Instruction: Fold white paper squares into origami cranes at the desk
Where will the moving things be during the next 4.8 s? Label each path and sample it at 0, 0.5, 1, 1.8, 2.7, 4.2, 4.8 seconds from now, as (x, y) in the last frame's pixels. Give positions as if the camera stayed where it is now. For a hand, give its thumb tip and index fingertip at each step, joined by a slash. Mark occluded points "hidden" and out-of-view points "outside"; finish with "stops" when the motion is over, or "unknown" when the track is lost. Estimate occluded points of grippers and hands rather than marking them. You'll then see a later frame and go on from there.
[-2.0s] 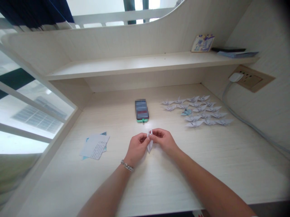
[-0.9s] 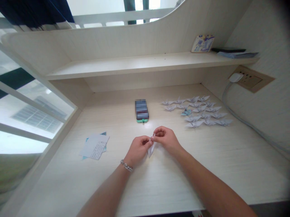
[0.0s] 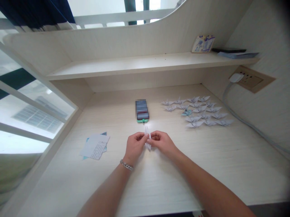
partly folded white paper crane: (148, 138) (147, 137) (147, 135) (152, 135) (150, 135) (151, 144) (151, 143)
right hand: (148, 140)/(149, 137) (151, 137)/(149, 139) (151, 136)/(151, 139) (158, 129)/(158, 126) (153, 135)/(154, 132) (154, 141)/(152, 138) (154, 138)/(151, 138)

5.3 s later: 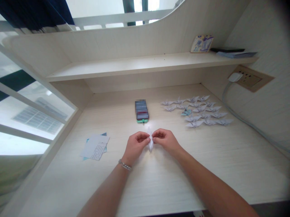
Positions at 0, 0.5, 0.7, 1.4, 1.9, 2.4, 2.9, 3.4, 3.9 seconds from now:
partly folded white paper crane: (151, 141) (151, 142) (151, 142) (149, 138) (148, 138) (147, 136) stops
left hand: (151, 140)/(150, 137) (151, 140)/(150, 137) (151, 140)/(150, 138) (149, 138)/(144, 135) (148, 136)/(143, 134) (148, 137)/(143, 132) (148, 137)/(144, 131) (149, 137)/(149, 133) (149, 138)/(148, 136)
right hand: (153, 140)/(152, 137) (152, 138)/(153, 136) (152, 138)/(153, 137) (150, 138)/(152, 134) (149, 139)/(151, 133) (148, 141)/(150, 134) (151, 136)/(151, 137) (151, 135)/(147, 134) (150, 137)/(148, 138)

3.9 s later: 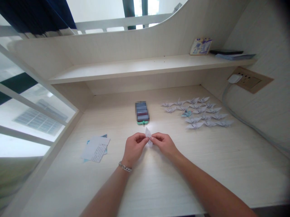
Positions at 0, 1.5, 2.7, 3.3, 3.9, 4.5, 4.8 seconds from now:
partly folded white paper crane: (149, 137) (151, 144) (150, 139) (149, 138) (149, 140) (149, 136) (149, 136)

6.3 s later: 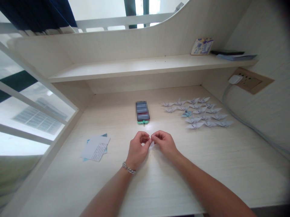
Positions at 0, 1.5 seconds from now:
partly folded white paper crane: (151, 143) (148, 139)
left hand: (152, 140)/(149, 137) (147, 136)/(148, 137)

